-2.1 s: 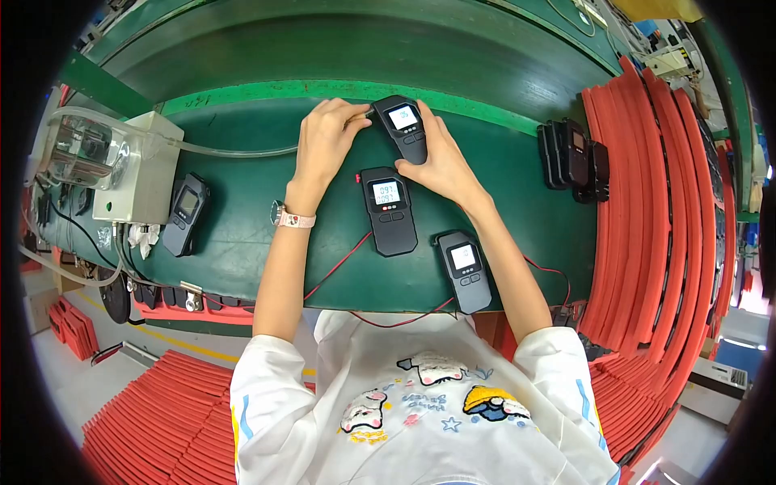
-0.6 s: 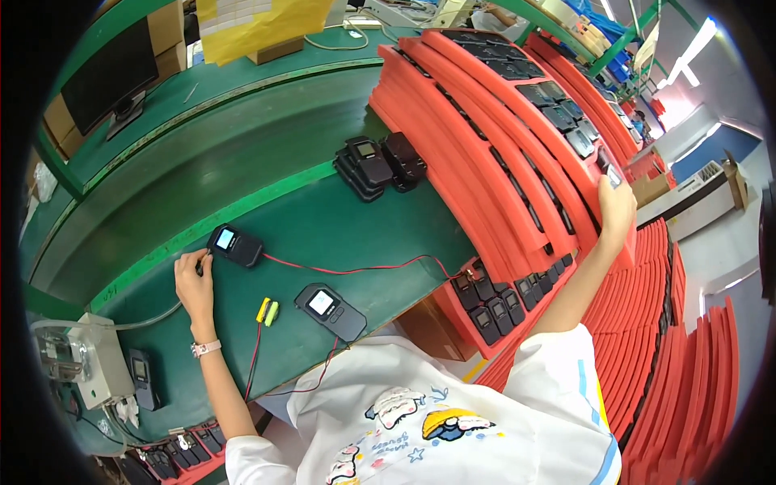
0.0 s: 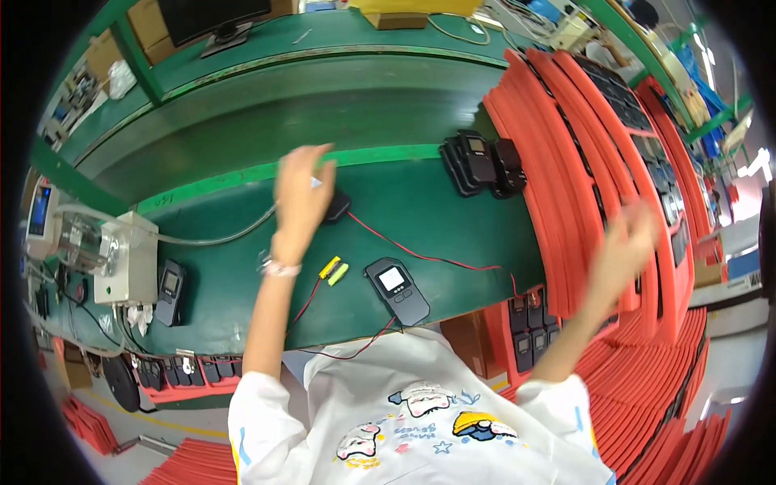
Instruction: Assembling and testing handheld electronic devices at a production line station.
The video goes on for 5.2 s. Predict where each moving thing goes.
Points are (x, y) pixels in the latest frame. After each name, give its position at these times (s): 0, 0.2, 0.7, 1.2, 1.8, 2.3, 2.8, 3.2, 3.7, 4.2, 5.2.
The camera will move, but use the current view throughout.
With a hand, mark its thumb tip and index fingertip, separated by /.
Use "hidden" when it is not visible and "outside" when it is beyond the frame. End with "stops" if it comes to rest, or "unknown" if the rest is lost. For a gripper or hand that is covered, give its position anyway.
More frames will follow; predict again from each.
black handheld tester: (477, 158) (477, 158) (480, 161) (279, 250) (279, 294) (281, 300) (315, 275) (311, 280) (308, 279) stops
yellow and green dummy battery pack with red wire: (333, 270) (331, 275) (325, 286) (340, 277) (311, 293) (322, 304) hidden hidden hidden hidden hidden
left hand: (327, 165)/(326, 149) (490, 171)/(479, 152) (496, 173)/(493, 156) (323, 265)/(271, 224) (302, 316)/(274, 272) (315, 305)/(278, 281) (268, 228)/(269, 230) (289, 186)/(286, 183) (295, 196)/(290, 194) stops
right hand: (621, 208)/(630, 200) (336, 273)/(342, 252) (319, 294)/(322, 271) (342, 276)/(336, 261) (313, 328)/(312, 294) (309, 316)/(313, 294) (324, 282)/(336, 279) (320, 288)/(330, 280) (322, 285)/(330, 258) (322, 300)/(324, 267) (320, 301)/(321, 268)

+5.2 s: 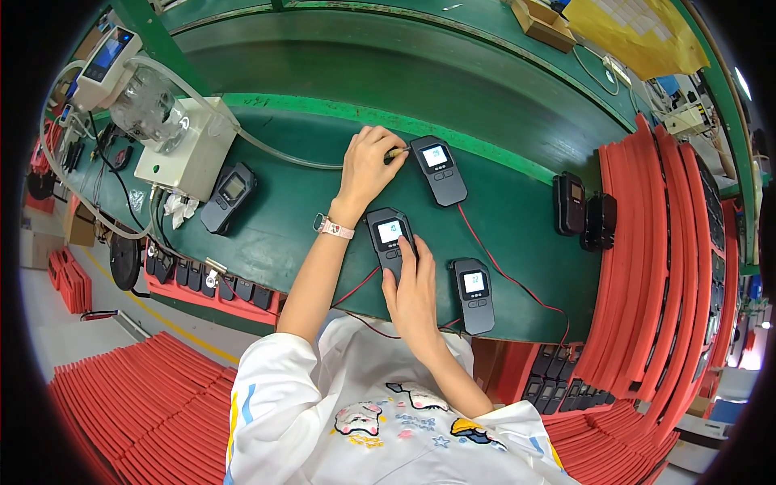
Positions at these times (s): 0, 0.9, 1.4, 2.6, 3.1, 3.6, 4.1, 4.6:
black handheld tester: (439, 170) (439, 170) (439, 170) (439, 170) (439, 172) (438, 172) (439, 172) (467, 174)
black handheld tester: (474, 296) (474, 296) (474, 296) (453, 275) (450, 281) stops

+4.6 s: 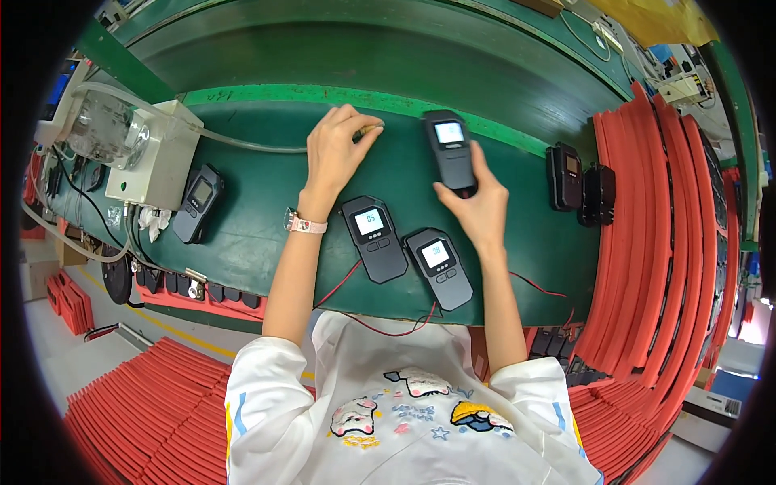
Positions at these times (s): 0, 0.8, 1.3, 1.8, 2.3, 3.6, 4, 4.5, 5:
black handheld tester: (451, 150) (500, 197) (500, 197) (501, 189) (516, 202) hidden hidden hidden hidden
black handheld tester: (439, 268) (431, 184) (414, 179) (433, 195) stops
black handheld tester: (566, 176) (566, 176) (566, 176) (566, 176) (566, 176) (566, 176) (561, 158) (482, 216) (495, 264)
clear hose with brass nozzle: (257, 147) (253, 151) (253, 152) (253, 162) (255, 163) (276, 173) stops
green dummy battery pack with red wire: hidden hidden hidden hidden hidden (506, 232) (511, 250) (545, 256) (520, 265)
left hand: (378, 132)/(376, 126) (382, 159)/(385, 147) (381, 162)/(383, 149) (385, 158)/(379, 153) (381, 147)/(377, 145) (574, 188)/(583, 163) (567, 176)/(566, 141) (466, 224)/(490, 218) (468, 244)/(492, 257)
right hand: (442, 193)/(474, 146) (424, 204)/(445, 168) (413, 201)/(434, 163) (484, 212)/(514, 188) (489, 223)/(524, 206) (510, 249)/(533, 224) (504, 248)/(509, 231) (535, 263)/(546, 241) (493, 284)/(524, 252)

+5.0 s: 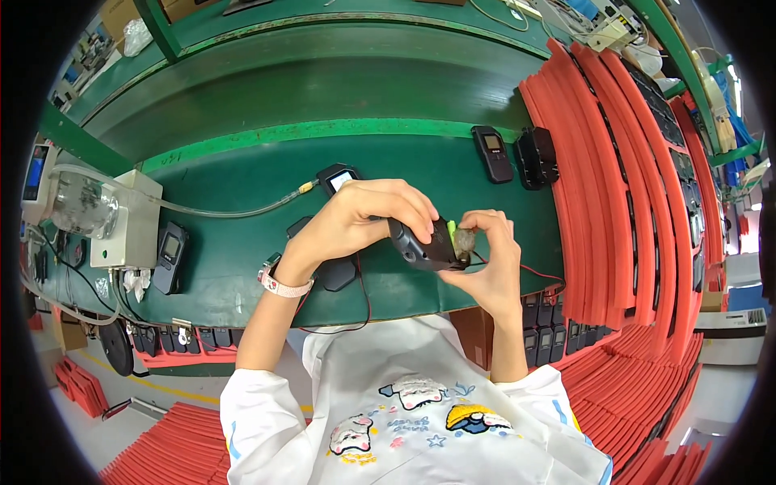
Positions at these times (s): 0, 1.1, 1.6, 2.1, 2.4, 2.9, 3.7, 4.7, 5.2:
black handheld tester: (343, 186) (343, 186) (343, 186) (388, 209) (416, 219) (416, 219) (407, 216) (418, 234) (413, 234)
black handheld tester: (330, 263) (330, 263) (330, 263) (330, 263) (330, 263) (335, 223) stops
black handheld tester: (424, 242) (476, 225) (467, 210) (473, 220) stops
clear hose with brass nozzle: (224, 215) (209, 210) (208, 212) (205, 221) (203, 208) (198, 223) (198, 210) stops
left hand: (397, 232)/(418, 236) (314, 188)/(309, 183) (315, 188)/(310, 182) (321, 198)/(322, 190) (311, 201)/(313, 191) (306, 211)/(309, 199) (303, 201)/(302, 194) stops
right hand: (443, 266)/(461, 227) (487, 228)/(486, 226) (454, 211)/(472, 192) (385, 226)/(408, 197) (326, 264)/(330, 226) (329, 238)/(337, 203) (396, 241)/(426, 208) (433, 237)/(425, 229) (426, 236)/(422, 226)

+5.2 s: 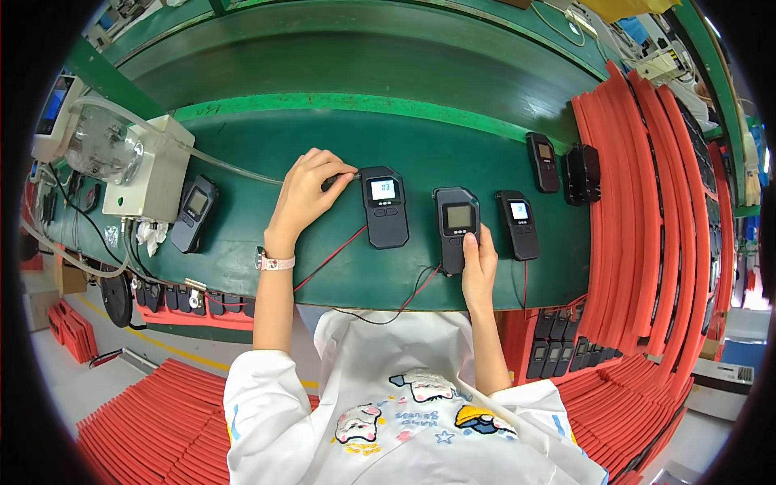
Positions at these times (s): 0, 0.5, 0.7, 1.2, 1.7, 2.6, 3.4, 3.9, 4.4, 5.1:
black handheld tester: (457, 228) (457, 228) (456, 259) (479, 417) (480, 446) (439, 275) stops
black handheld tester: (384, 207) (384, 207) (384, 207) (384, 207) (384, 207) (384, 207) (384, 207) (384, 207) (371, 203) (366, 221)
black handheld tester: (519, 224) (519, 224) (519, 224) (519, 224) (519, 224) (519, 224) (404, 137) stops
clear hose with brass nozzle: (240, 171) (239, 170) (239, 170) (237, 170) (237, 170) (238, 170) (243, 150) (246, 158) (239, 162) (262, 165)
right hand: (468, 233)/(463, 221) (466, 234)/(463, 223) (478, 254)/(444, 254) (457, 405)/(396, 399) (463, 434)/(387, 424) (451, 285)/(458, 268) (403, 166)/(429, 120) (393, 164)/(411, 115) (369, 237)/(396, 185) (365, 243)/(383, 182)

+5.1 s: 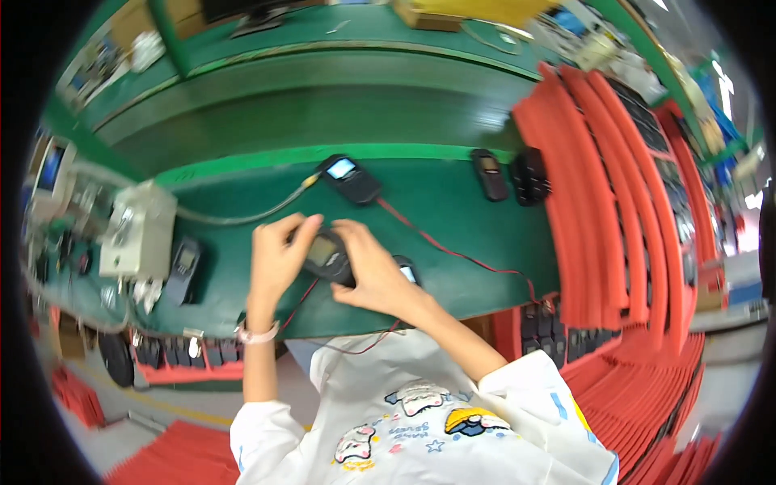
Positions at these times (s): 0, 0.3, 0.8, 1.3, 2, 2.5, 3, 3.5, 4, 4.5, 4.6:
black handheld tester: (327, 257) (437, 268) (547, 348) hidden hidden hidden hidden hidden hidden hidden hidden
black handheld tester: (490, 175) (490, 175) (490, 175) (490, 175) (490, 175) (475, 166) (478, 164) (294, 249) (287, 270) (276, 297) (269, 298)
yellow and green dummy battery pack with red wire: hidden (351, 251) (351, 251) (351, 251) (351, 251) (351, 251) (351, 251) (351, 251) (331, 260) (314, 284) (309, 293)
left hand: (315, 220)/(309, 232) (290, 221)/(299, 240) (295, 231)/(296, 244) (272, 235)/(274, 248) (466, 156)/(460, 151) (487, 181)/(485, 157) (488, 157)/(470, 140) (291, 231)/(280, 215) (280, 257)/(282, 241) (272, 320)/(260, 262) (272, 315)/(254, 266)
right hand: (334, 277)/(338, 222) (430, 295)/(452, 234) (532, 354)/(561, 346) (586, 314)/(590, 313) (577, 311)/(578, 310) (571, 321)/(568, 321) (551, 321)/(546, 323) (461, 314)/(456, 317) (326, 270)/(322, 244) (321, 300)/(316, 262) (319, 321)/(314, 283)

